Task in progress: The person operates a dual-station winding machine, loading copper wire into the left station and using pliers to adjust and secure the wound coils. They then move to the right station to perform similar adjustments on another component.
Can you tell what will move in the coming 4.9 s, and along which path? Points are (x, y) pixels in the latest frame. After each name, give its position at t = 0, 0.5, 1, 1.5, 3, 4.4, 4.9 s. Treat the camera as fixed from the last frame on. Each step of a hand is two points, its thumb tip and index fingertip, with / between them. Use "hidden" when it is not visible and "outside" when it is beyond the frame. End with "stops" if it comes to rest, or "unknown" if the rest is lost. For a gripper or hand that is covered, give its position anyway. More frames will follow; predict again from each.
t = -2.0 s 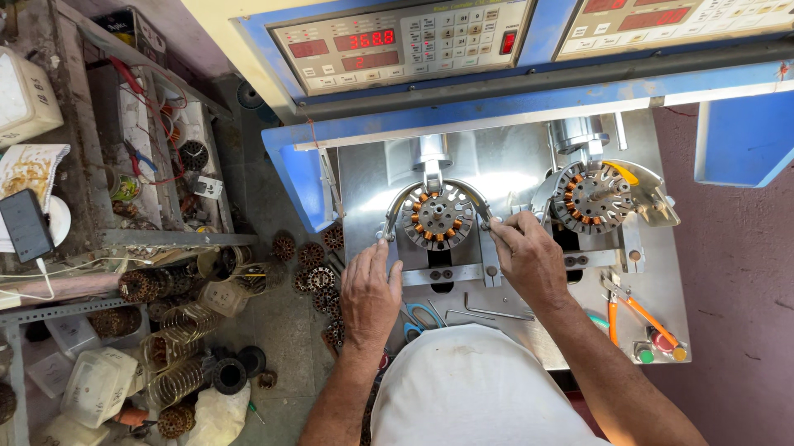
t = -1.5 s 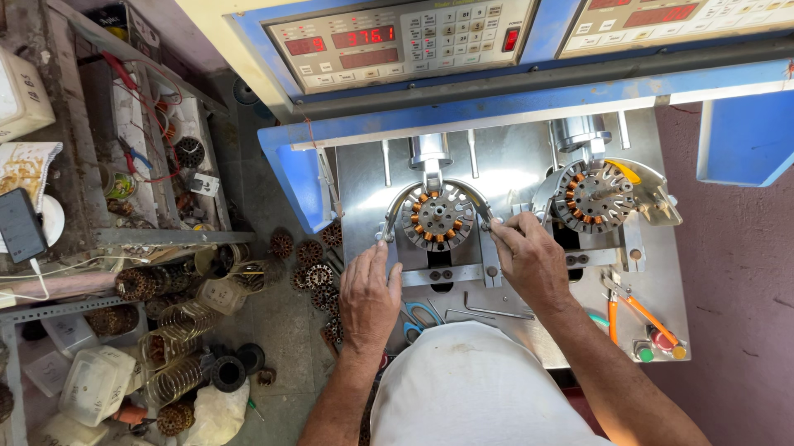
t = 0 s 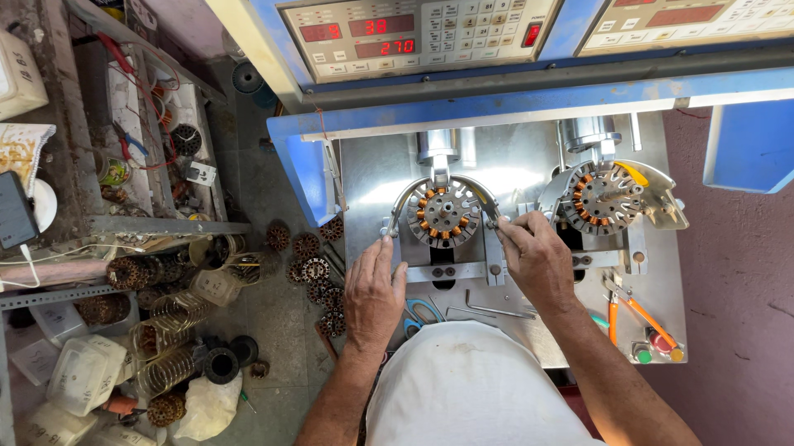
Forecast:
left hand: (405, 268)/(386, 238) (406, 269)/(386, 238) (407, 273)/(386, 239) (397, 295)/(376, 273) (379, 354)/(376, 339) stops

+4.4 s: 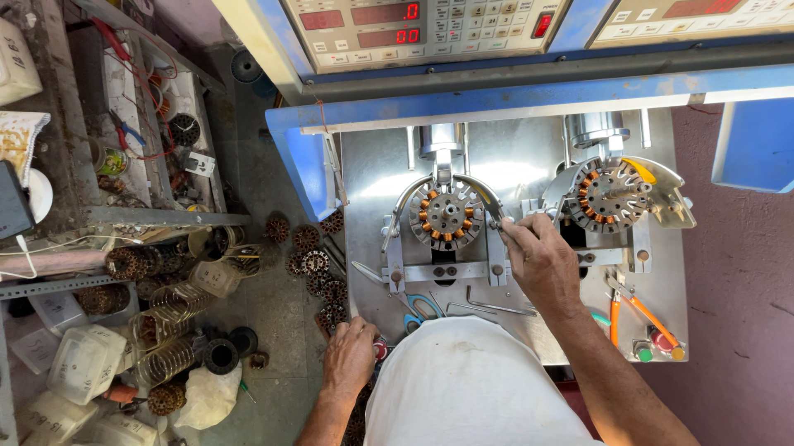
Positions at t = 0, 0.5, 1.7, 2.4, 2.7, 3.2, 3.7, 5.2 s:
left hand: (376, 348)/(375, 333) (375, 348)/(372, 333) (379, 347)/(378, 345) (393, 363)/(380, 336) (394, 362)/(381, 334) (395, 362)/(382, 337) (396, 362)/(382, 336) (402, 355)/(383, 339)

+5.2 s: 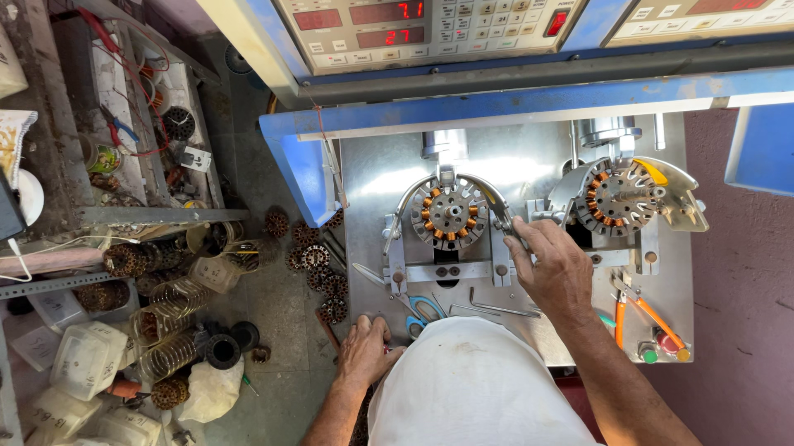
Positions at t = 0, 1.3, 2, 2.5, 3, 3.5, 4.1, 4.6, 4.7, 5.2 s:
left hand: (404, 354)/(385, 338) (406, 353)/(386, 338) (405, 352)/(386, 337) (398, 338)/(379, 322) (411, 269)/(389, 234) stops

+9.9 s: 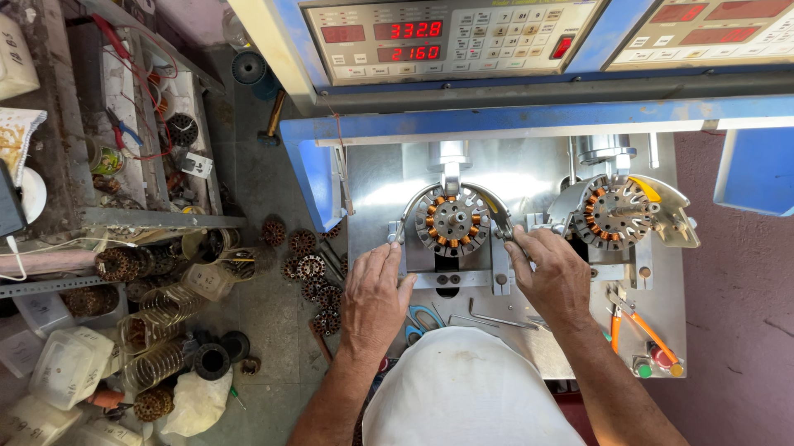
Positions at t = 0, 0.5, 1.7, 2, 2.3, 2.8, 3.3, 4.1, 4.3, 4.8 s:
round steel stator with copper coils: (615, 212) (615, 212) (615, 212) (615, 212) (615, 212) (615, 212) (615, 212) (615, 212) (622, 214) (632, 212)
left hand: (416, 278)/(394, 244) (416, 280)/(394, 245) (415, 278)/(395, 244) (418, 281)/(398, 243) (432, 311)/(412, 265) (510, 339)/(499, 319) (639, 298)/(585, 234) (635, 259)/(572, 212) (634, 264)/(586, 212) (669, 251)/(652, 221)
right hand: (509, 247)/(516, 232) (511, 248)/(517, 235) (512, 245)/(516, 233) (512, 251)/(521, 230) (578, 311)/(588, 298) (642, 351)/(655, 336) (737, 222)/(731, 200) (661, 214)/(664, 194) (670, 197)/(665, 181) (667, 174)/(653, 155)

